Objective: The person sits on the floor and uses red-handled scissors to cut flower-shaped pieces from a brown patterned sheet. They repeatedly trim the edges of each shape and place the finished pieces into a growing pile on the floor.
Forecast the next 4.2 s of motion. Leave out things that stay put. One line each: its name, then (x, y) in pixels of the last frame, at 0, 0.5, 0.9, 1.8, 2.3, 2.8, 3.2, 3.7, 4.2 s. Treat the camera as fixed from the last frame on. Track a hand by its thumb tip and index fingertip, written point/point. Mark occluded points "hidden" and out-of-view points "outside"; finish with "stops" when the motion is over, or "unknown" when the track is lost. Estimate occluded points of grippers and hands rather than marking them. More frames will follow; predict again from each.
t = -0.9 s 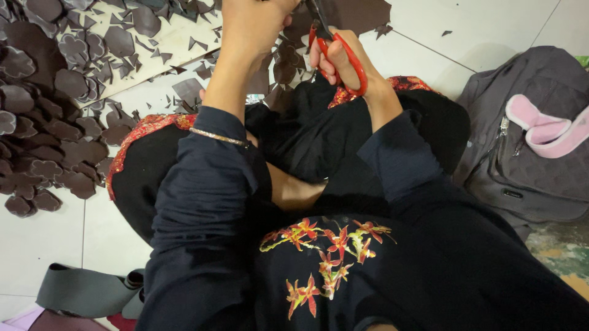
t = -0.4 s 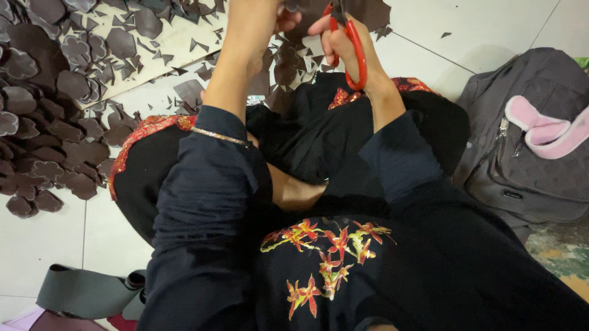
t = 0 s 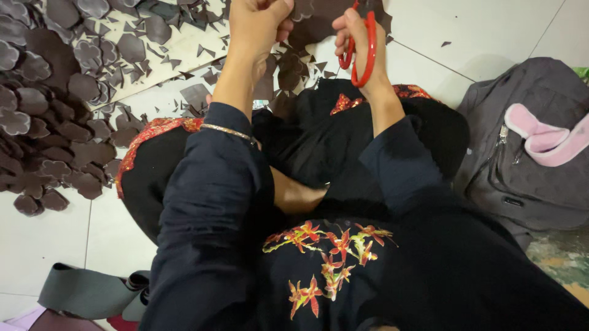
red-handled scissors: (363, 28) (349, 34) (363, 30) (365, 29) (357, 30) (357, 29) (346, 39) (335, 46) (337, 43)
brown piece with flower outline: hidden hidden hidden hidden (308, 29) (321, 19) (304, 1) (311, 7) (312, 8)
left hand: (289, 0)/(289, 6) (293, 13)/outside (289, 19)/outside (283, 59)/(283, 35) (301, 23)/(298, 20) (313, 21)/(311, 9) outside outside outside
right hand: (352, 13)/(337, 27) (331, 27)/(327, 32) (352, 15)/(335, 29) (355, 13)/(341, 27) (337, 25)/(345, 26) (332, 31)/(343, 23) (332, 30)/(320, 36) (328, 41)/(311, 53) (335, 42)/(325, 61)

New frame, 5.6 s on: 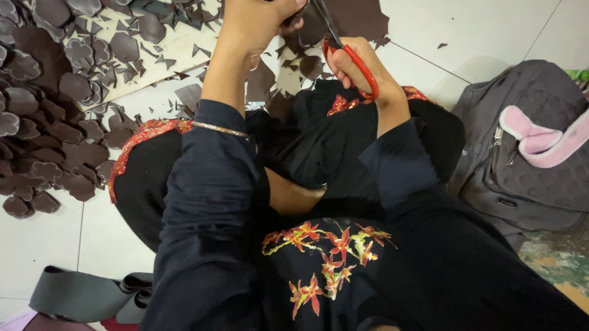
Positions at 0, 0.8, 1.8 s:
red-handled scissors: (341, 50) (347, 34) (341, 39)
brown piece with flower outline: (299, 15) (296, 6) outside
right hand: (329, 50)/(339, 71) (336, 33)/(323, 40) (324, 33)/(315, 37)

